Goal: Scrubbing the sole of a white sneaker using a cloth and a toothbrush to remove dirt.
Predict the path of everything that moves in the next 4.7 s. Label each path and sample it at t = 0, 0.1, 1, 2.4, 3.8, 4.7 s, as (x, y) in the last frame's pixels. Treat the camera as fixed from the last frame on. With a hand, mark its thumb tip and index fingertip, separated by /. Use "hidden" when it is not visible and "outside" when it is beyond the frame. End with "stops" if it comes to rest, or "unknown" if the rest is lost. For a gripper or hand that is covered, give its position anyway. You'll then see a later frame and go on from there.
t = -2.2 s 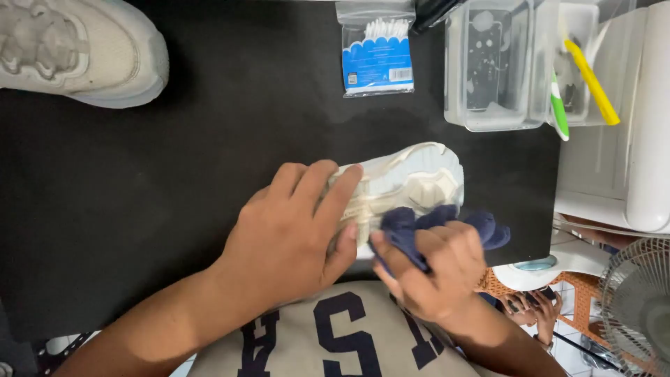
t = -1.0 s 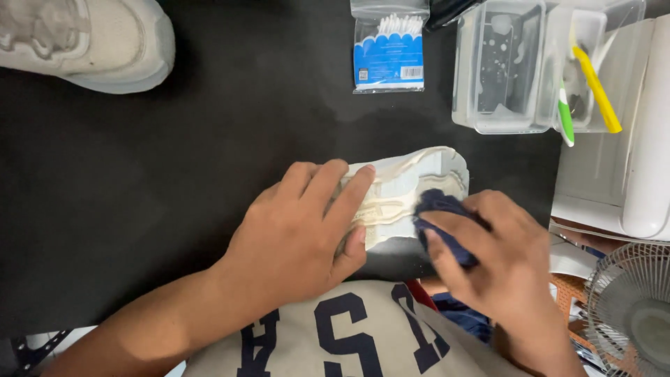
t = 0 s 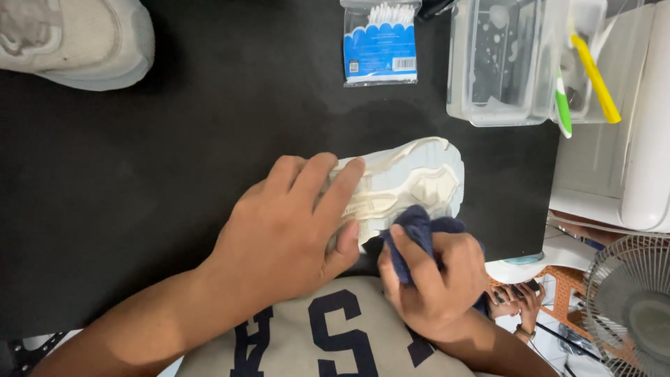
navy blue cloth: (419, 236) (430, 235) (454, 227) (428, 238) (409, 212) (423, 222)
right hand: (391, 242)/(397, 231) (399, 244)/(407, 233) (410, 265)/(411, 248) (375, 279)/(369, 270) (401, 217)/(397, 197) (407, 206)/(416, 195)

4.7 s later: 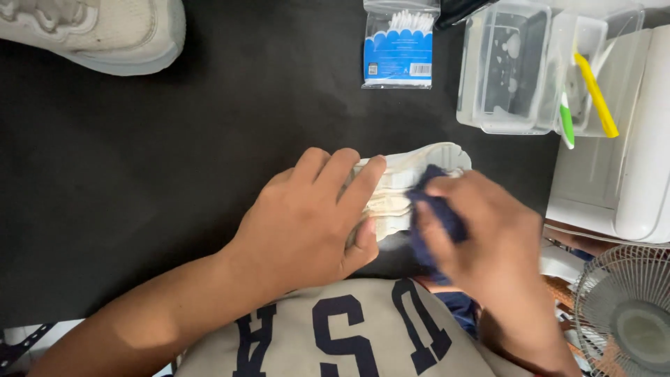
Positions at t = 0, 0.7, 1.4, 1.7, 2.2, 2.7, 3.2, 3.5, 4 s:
navy blue cloth: (438, 220) (486, 203) (529, 205) (533, 179) stops
green and white toothbrush: (565, 113) (565, 113) (565, 113) (565, 113) (565, 113) (576, 136) (593, 144) (522, 95) (524, 132)
left hand: (370, 221)/(376, 162) (370, 222)/(377, 163) (366, 226)/(376, 166) (366, 223)/(376, 166) (373, 236)/(375, 173) (390, 249)/(364, 176) (390, 238)/(367, 177) (372, 242)/(362, 157) (370, 283)/(367, 172)
right hand: (421, 205)/(430, 194) (470, 196)/(486, 194) (538, 181)/(548, 177) (517, 204)/(545, 175) (567, 144)/(595, 134) (617, 182)/(594, 163) (608, 168)/(586, 163) (542, 115)/(544, 113) (548, 161)/(538, 155)

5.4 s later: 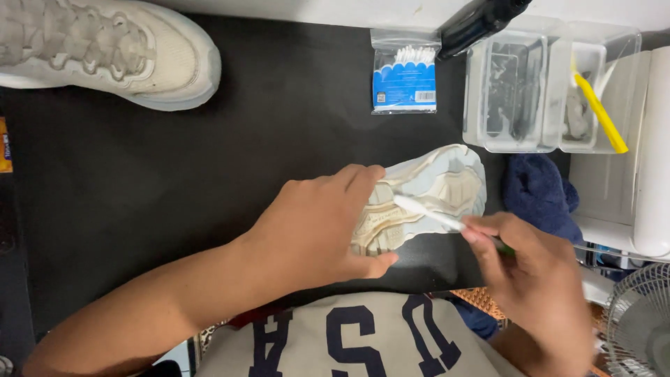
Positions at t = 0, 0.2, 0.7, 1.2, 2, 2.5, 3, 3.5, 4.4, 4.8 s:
green and white toothbrush: (452, 223) (450, 227) (424, 215) (450, 229) (465, 197) (439, 207) (434, 209) (442, 215) (429, 228) (439, 232)
left hand: (393, 262)/(375, 173) (393, 259)/(372, 169) (395, 261)/(371, 177) (395, 259)/(370, 173) (395, 268)/(376, 178) (396, 266)/(376, 178) (398, 266)/(375, 178) (397, 266)/(377, 178) (398, 266)/(377, 185) (397, 269)/(377, 187)
right hand: (474, 240)/(470, 227) (466, 244)/(465, 231) (439, 236)/(442, 225) (463, 247)/(457, 239) (480, 195)/(485, 207) (457, 212)/(449, 210) (469, 206)/(451, 211) (460, 217)/(450, 206) (456, 231)/(446, 232) (458, 239)/(452, 234)

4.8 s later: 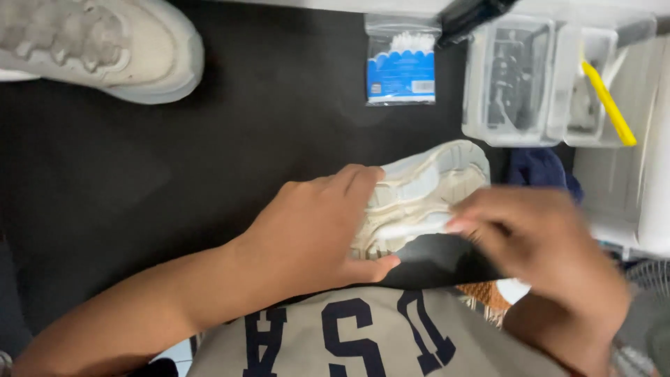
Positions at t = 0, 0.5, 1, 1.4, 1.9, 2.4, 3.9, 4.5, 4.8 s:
green and white toothbrush: (435, 226) (621, 131) (600, 118) (528, 99) (559, 157) (434, 206) (435, 204) (480, 196) (470, 215)
right hand: (456, 233)/(450, 229) (637, 150)/(637, 150) (608, 138)/(616, 132) (537, 109)/(543, 115) (570, 171)/(569, 165) (448, 210)/(442, 213) (443, 214)/(456, 210) (490, 204)/(489, 198) (484, 221)/(488, 215)

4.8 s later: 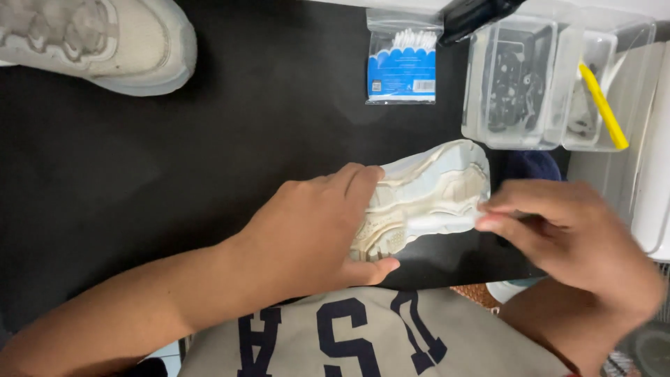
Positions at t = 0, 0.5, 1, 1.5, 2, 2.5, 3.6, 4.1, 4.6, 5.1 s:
green and white toothbrush: (467, 220) (444, 227) (467, 223) (450, 224) (451, 223) (433, 233) (446, 214) (446, 220) (472, 216) (476, 228)
right hand: (482, 226)/(485, 220) (454, 239)/(457, 234) (479, 225)/(489, 241) (459, 234)/(464, 228) (460, 234)/(465, 226) (436, 243)/(433, 242) (461, 228)/(462, 228) (465, 234)/(459, 229) (482, 223)/(479, 219) (488, 235)/(486, 232)

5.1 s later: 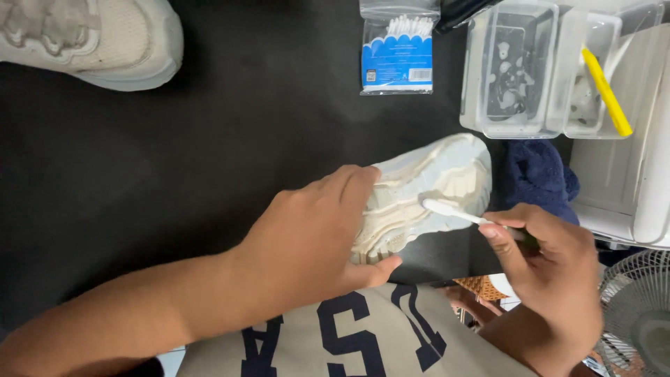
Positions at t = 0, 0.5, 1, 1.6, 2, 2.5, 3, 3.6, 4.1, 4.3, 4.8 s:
green and white toothbrush: (477, 220) (451, 230) (425, 252) (448, 221) (445, 218) (471, 192) (478, 210) (472, 217) (597, 109) (577, 110) (577, 110)
yellow toothbrush: (606, 90) (606, 90) (606, 90) (606, 90) (606, 90) (606, 90) (606, 90) (606, 90) (606, 90) (613, 82) (665, 78)
right hand: (490, 228)/(488, 224) (455, 244)/(464, 235) (424, 260)/(432, 263) (456, 233)/(464, 229) (448, 230)/(454, 226) (476, 197)/(484, 185) (485, 216)/(488, 209) (479, 228)/(485, 215) (602, 126)/(610, 129) (613, 93)/(610, 103) (653, 92)/(668, 104)

